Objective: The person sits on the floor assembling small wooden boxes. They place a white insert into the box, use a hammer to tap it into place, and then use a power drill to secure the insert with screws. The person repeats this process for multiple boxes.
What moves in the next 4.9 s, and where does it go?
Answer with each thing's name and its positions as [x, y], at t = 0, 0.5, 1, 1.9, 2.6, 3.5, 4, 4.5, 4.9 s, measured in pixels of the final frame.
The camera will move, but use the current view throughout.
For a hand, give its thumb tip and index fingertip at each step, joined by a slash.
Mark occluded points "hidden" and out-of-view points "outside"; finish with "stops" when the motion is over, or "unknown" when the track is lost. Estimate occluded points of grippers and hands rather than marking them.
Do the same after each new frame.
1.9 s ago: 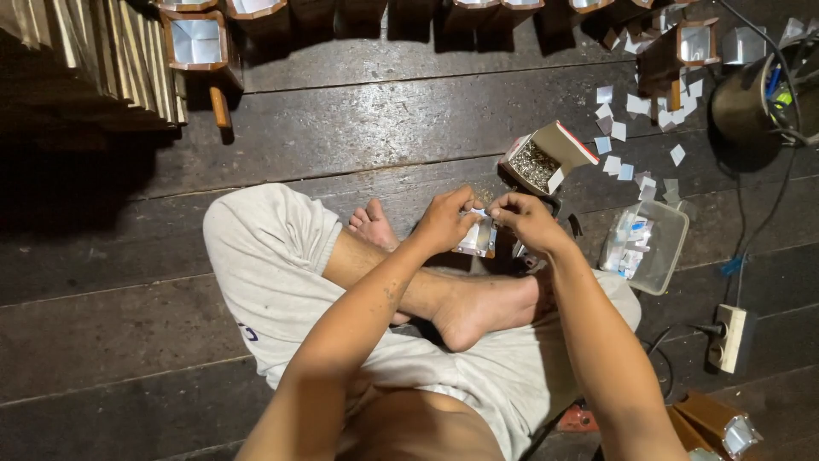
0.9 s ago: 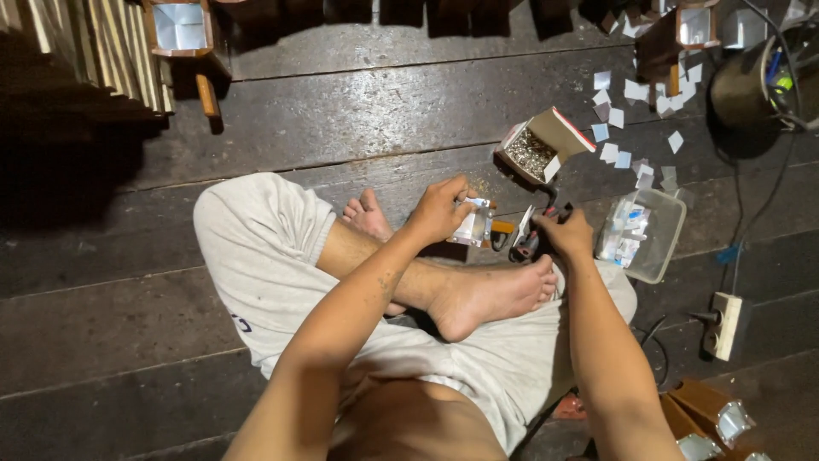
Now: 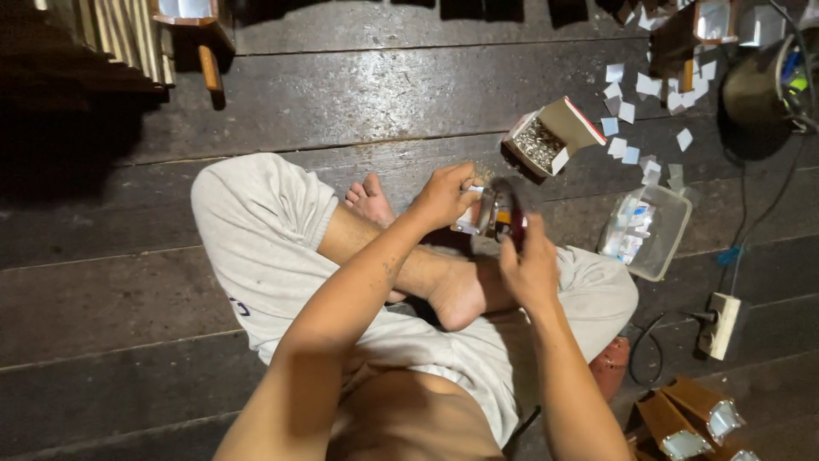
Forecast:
claw hammer with red and black handle: [513, 218] [502, 217] [504, 217] [584, 240] stops
right hand: [506, 243]/[519, 221] [499, 241]/[510, 218] [501, 245]/[511, 216] [559, 167]/[566, 158] [533, 145]/[538, 139] [520, 185]/[517, 177] [524, 193]/[532, 197] [508, 200]/[519, 196] [487, 202]/[495, 194]

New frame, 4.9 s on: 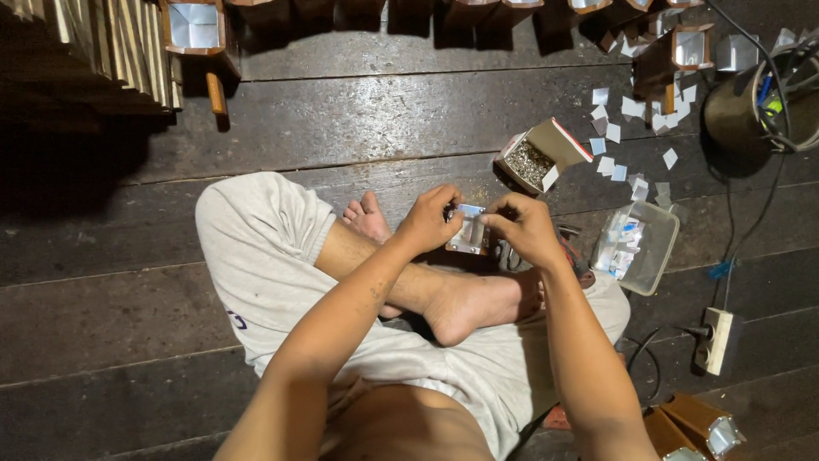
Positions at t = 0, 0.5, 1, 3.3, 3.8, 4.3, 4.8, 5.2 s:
small wooden box with silver lining and peg: [468, 230] [469, 233] [471, 233] [476, 207] [477, 206] [482, 209] [474, 211] [471, 210]
claw hammer with red and black handle: [575, 259] [575, 259] [575, 259] [567, 220] [557, 222] [544, 225] [522, 212] [499, 214]
left hand: [461, 214]/[457, 206] [460, 214]/[456, 204] [460, 214]/[453, 208] [463, 191]/[460, 186] [465, 192]/[457, 188] [471, 195]/[465, 190] [464, 197]/[451, 189] [460, 195]/[449, 190]
right hand: [481, 218]/[488, 210] [473, 216]/[475, 207] [472, 210]/[472, 204] [545, 223]/[565, 217] unknown

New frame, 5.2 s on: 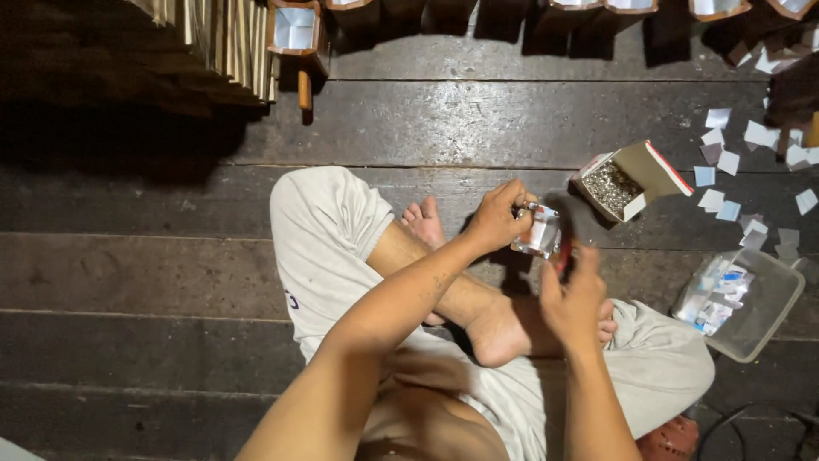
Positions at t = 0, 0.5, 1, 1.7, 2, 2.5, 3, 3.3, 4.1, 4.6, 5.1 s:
small wooden box with silver lining and peg: [537, 232] [540, 229] [537, 231] [533, 236] [531, 240] [547, 277] [568, 292] [575, 302] [585, 326] outside outside
claw hammer with red and black handle: [567, 243] [577, 243] [568, 243] [656, 270] [627, 265] [611, 262] stops
left hand: [528, 214]/[516, 208] [529, 214]/[517, 206] [530, 215]/[518, 206] [522, 216]/[520, 207] [520, 217]/[518, 206] [538, 246]/[542, 239] [563, 300]/[567, 270] [568, 313]/[544, 281] [591, 339]/[589, 298] outside outside
right hand: [547, 264]/[569, 241] [549, 266]/[574, 247] [552, 265]/[572, 244] [643, 274]/[677, 268] [630, 261]/[635, 260] [619, 274]/[607, 243] [603, 293]/[616, 290] [597, 315]/[619, 320] [589, 358]/[614, 348] outside outside

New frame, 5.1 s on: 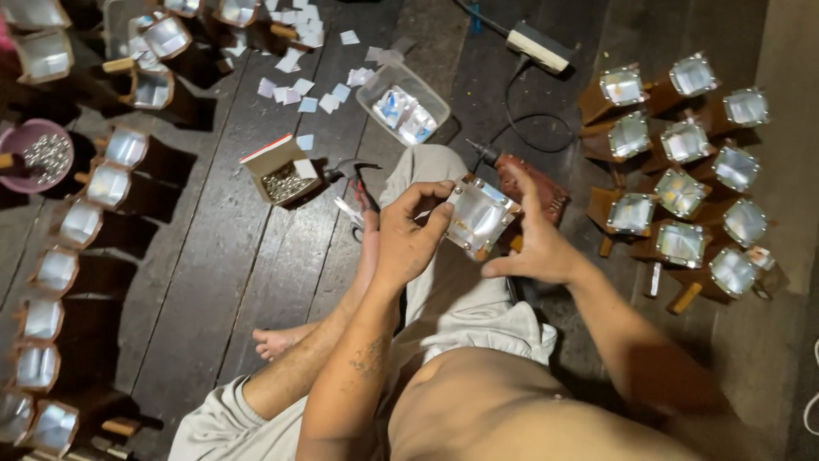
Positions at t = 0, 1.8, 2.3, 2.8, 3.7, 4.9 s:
small wooden box with silver lining and peg: [60, 426] [60, 426] [42, 416] [96, 390] [277, 259] [285, 260]
left hand: [450, 205]/[448, 191] [279, 245]/[264, 240] [99, 391]/[48, 402] [99, 387]/[92, 396] [303, 266]/[291, 259] [272, 256]/[256, 244]

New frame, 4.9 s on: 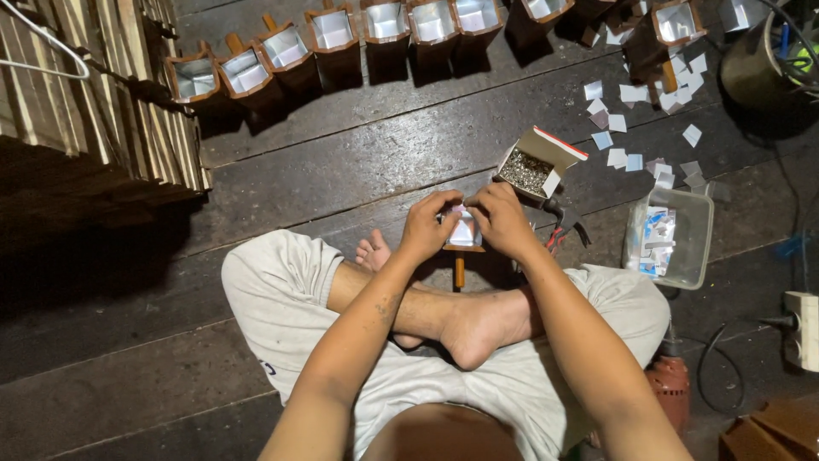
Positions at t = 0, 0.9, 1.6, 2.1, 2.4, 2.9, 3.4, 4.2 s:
red power drill: [668, 388] [668, 388] [668, 388] [668, 388] [661, 395] [666, 395] outside [564, 221]
right hand: [470, 208]/[468, 207] [476, 217]/[467, 198] [480, 222]/[501, 186] [664, 411]/[688, 418] [644, 414]/[678, 427] [659, 417]/[654, 419] [808, 340]/[799, 335] [580, 267]/[613, 195]

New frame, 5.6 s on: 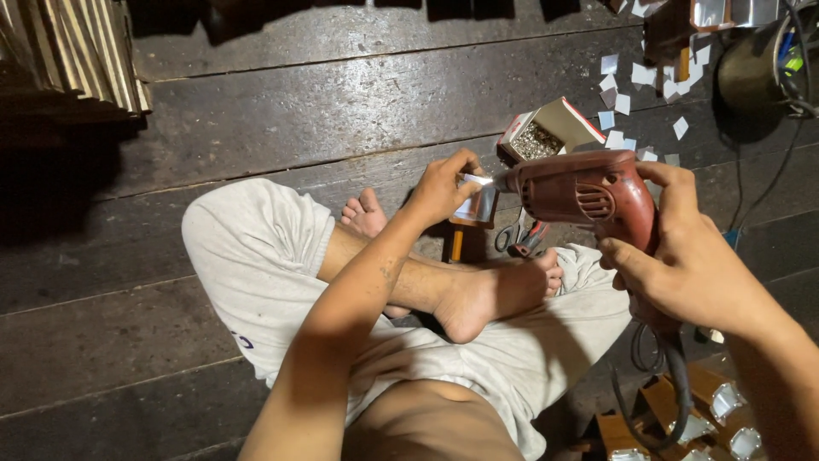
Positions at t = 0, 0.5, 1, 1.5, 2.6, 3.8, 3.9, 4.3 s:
red power drill: [591, 199] [575, 195] [587, 193] [581, 195] [572, 208] [579, 202] stops
right hand: [608, 247]/[640, 172] [602, 247]/[626, 172] [614, 248]/[648, 176] [609, 247]/[642, 176] [603, 259]/[633, 188] [607, 251]/[646, 184] stops

